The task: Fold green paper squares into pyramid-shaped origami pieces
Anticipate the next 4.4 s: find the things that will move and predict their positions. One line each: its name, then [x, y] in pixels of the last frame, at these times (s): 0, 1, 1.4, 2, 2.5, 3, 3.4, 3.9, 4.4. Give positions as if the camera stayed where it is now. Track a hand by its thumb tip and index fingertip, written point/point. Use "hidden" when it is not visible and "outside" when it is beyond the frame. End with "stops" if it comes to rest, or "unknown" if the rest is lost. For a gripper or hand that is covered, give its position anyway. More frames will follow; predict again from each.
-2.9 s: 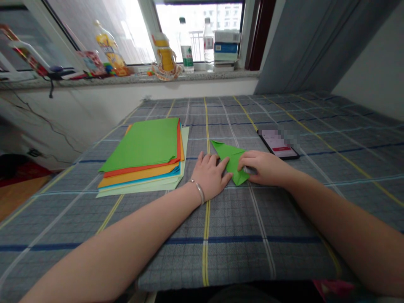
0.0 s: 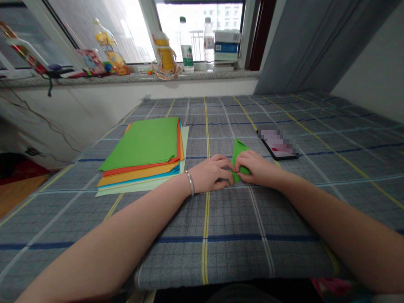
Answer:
folded green origami paper: [241, 158] [240, 158] [240, 159] [240, 160] [240, 160] [239, 160] [242, 160] [237, 159] [235, 152]
left hand: [229, 183]/[231, 187] [222, 185]/[223, 190] [227, 184]/[231, 187] [227, 186]/[230, 187] [228, 185]/[230, 187] [227, 185]/[229, 187] [228, 182]/[230, 186] [228, 166]/[227, 158] [229, 163]/[234, 143]
right hand: [239, 173]/[237, 173] [239, 174]/[237, 173] [239, 174]/[235, 172] [242, 178]/[236, 167] [241, 177]/[235, 165] [242, 177]/[234, 161] [253, 168]/[246, 153] [247, 170]/[242, 142] [241, 163]/[244, 131]

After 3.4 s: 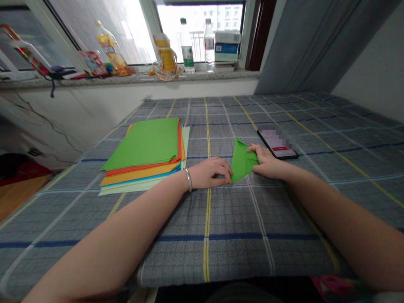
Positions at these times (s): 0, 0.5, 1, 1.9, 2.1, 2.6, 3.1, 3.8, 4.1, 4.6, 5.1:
folded green origami paper: [242, 160] [237, 159] [235, 152] [241, 150] [242, 151] [235, 152] [234, 150] [229, 152] [231, 158] [232, 163] [232, 163]
left hand: [229, 182]/[231, 185] [228, 166]/[228, 158] [230, 163]/[235, 143] [239, 171]/[238, 144] [234, 165]/[237, 142] [227, 160]/[228, 133] [224, 153]/[228, 136] [220, 154]/[221, 140] [217, 157]/[223, 149] stops
right hand: [254, 167]/[247, 153] [248, 169]/[242, 142] [241, 163]/[245, 131] [238, 161]/[243, 129] [238, 162]/[242, 129] [237, 157]/[234, 135] [241, 150]/[235, 137] [243, 151]/[245, 153] [247, 154]/[251, 156] [254, 160]/[252, 159] [251, 157]/[251, 159]

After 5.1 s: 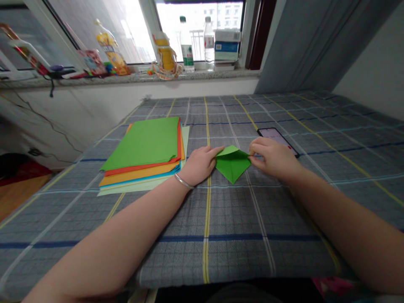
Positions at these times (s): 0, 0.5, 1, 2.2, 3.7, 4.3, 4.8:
left hand: [215, 158]/[224, 147] [215, 162]/[222, 156] [220, 164]/[225, 157] [229, 171]/[228, 157] [230, 167]/[225, 152] [222, 167]/[214, 156] [223, 155]/[221, 156]
right hand: [251, 157]/[251, 159] [250, 165]/[248, 167] [241, 166]/[240, 159] [232, 169]/[228, 154] [235, 167]/[239, 153] [243, 170]/[254, 172] [240, 155]/[241, 156]

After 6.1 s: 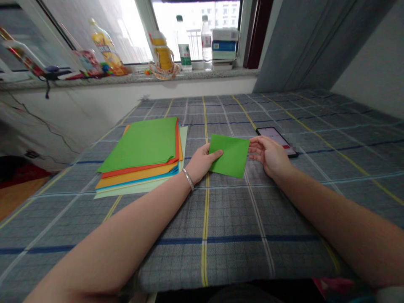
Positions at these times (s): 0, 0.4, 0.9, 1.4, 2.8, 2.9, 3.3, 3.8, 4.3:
folded green origami paper: [229, 155] [230, 157] [226, 149] [229, 159] [230, 165] [230, 165] [231, 166] stops
left hand: [226, 152]/[225, 149] [227, 153]/[226, 150] [224, 150]/[223, 143] [220, 156]/[219, 145] [224, 166]/[219, 152] [220, 164]/[218, 154] [216, 165]/[219, 157] [221, 176]/[222, 158] [223, 175]/[225, 161]
right hand: [253, 139]/[250, 142] [247, 140]/[250, 145] [235, 154]/[235, 154] [240, 158]/[239, 146] [239, 164]/[237, 153] [243, 160]/[239, 155] [244, 171]/[239, 163] [246, 175]/[241, 172] [246, 178]/[238, 172]

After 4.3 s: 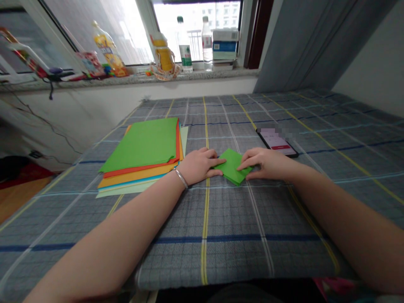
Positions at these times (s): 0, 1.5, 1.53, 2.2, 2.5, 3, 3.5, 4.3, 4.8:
left hand: [223, 174]/[225, 161] [223, 166]/[224, 168] [225, 168]/[226, 167] [232, 171]/[231, 162] [232, 169]/[229, 162] [232, 171]/[229, 157] [224, 173]/[230, 164] [218, 169]/[213, 170] [225, 167]/[221, 172]
right hand: [246, 178]/[238, 172] [238, 169]/[233, 167] [237, 169]/[232, 167] [236, 169]/[233, 168] [235, 169]/[232, 167] [237, 163]/[236, 159] [240, 175]/[233, 173] [254, 168]/[254, 170] [241, 166]/[251, 171]

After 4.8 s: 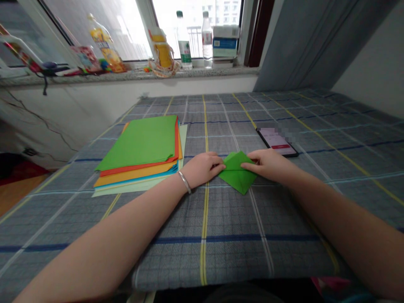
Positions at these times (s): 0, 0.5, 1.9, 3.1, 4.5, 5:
left hand: [225, 166]/[221, 171] [222, 164]/[218, 168] [214, 164]/[209, 168] [237, 180]/[243, 164] unknown
right hand: [241, 165]/[251, 170] [239, 159]/[242, 160] [239, 160]/[238, 156] [251, 165]/[263, 169] [253, 168]/[261, 170] [257, 170]/[265, 169]

